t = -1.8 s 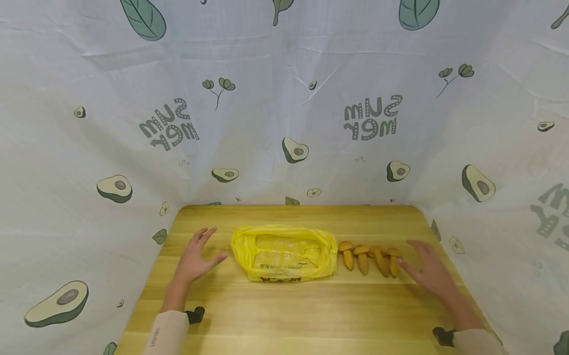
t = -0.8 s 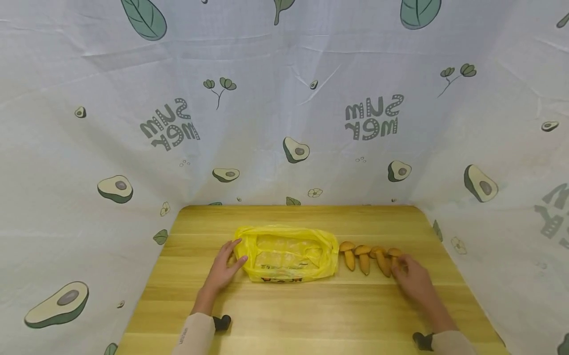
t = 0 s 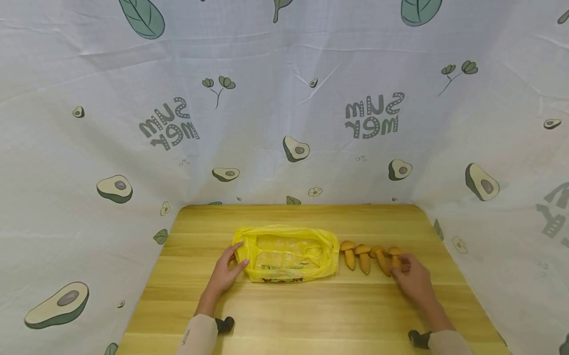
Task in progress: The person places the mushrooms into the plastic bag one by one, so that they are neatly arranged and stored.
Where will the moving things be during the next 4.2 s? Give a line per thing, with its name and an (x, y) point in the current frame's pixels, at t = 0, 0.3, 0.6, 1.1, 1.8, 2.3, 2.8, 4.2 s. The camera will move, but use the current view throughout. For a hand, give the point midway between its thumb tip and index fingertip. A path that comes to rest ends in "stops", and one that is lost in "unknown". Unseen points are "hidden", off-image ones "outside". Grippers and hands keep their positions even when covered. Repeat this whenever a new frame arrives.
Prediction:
yellow-orange mushroom: (396, 258) (397, 256) (386, 248) (360, 242) (332, 237) (316, 238) (295, 239) (263, 247)
right hand: (407, 264) (407, 261) (398, 255) (372, 248) (343, 244) (326, 244) (304, 245) (271, 253)

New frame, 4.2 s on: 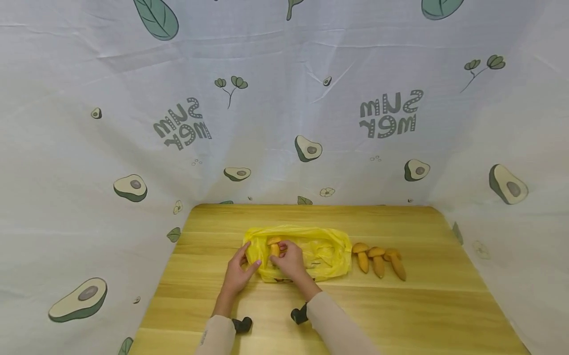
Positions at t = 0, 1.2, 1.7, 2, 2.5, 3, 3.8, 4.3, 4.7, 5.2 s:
right hand: (283, 254) (289, 254) (300, 253) (305, 252) (322, 247) (338, 248) (370, 248) (385, 251) (394, 254) (404, 258)

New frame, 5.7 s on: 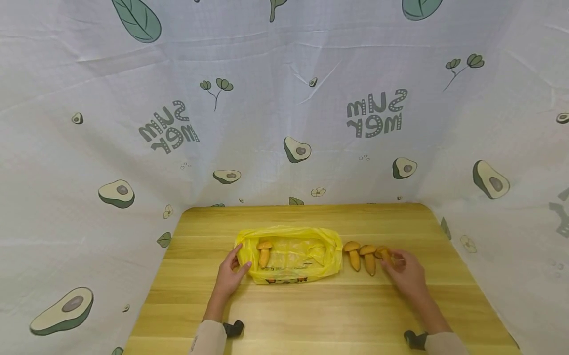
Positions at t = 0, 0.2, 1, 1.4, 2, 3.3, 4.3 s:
yellow-orange mushroom with a small cap: (386, 256) (386, 256) (385, 256) (385, 257) (386, 258) (371, 250) (354, 245)
right hand: (399, 259) (400, 261) (399, 262) (398, 263) (398, 263) (384, 255) (367, 250)

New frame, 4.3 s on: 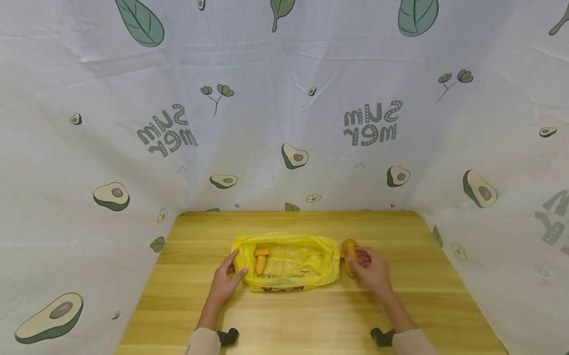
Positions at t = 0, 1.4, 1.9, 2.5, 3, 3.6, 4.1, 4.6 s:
yellow-orange mushroom with a small cap: (351, 250) (322, 246) (312, 245) (301, 247) (291, 248) (283, 252) (278, 255) (277, 257)
right hand: (362, 256) (332, 252) (322, 252) (311, 252) (300, 254) (292, 257) (287, 260) (285, 262)

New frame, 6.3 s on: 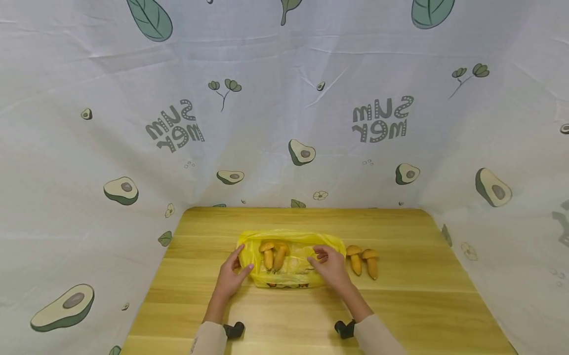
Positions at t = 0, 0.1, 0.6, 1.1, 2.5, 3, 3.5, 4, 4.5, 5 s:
right hand: (321, 256) (323, 256) (335, 254) (346, 254) (371, 261) (381, 263) stops

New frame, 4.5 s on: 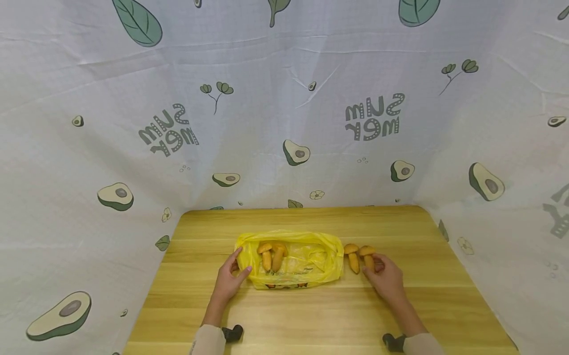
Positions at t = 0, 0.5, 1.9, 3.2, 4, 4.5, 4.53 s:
yellow-orange mushroom: (368, 257) (366, 253) (340, 245) (312, 248) (300, 251) stops
right hand: (379, 264) (378, 261) (351, 253) (321, 256) (309, 258) stops

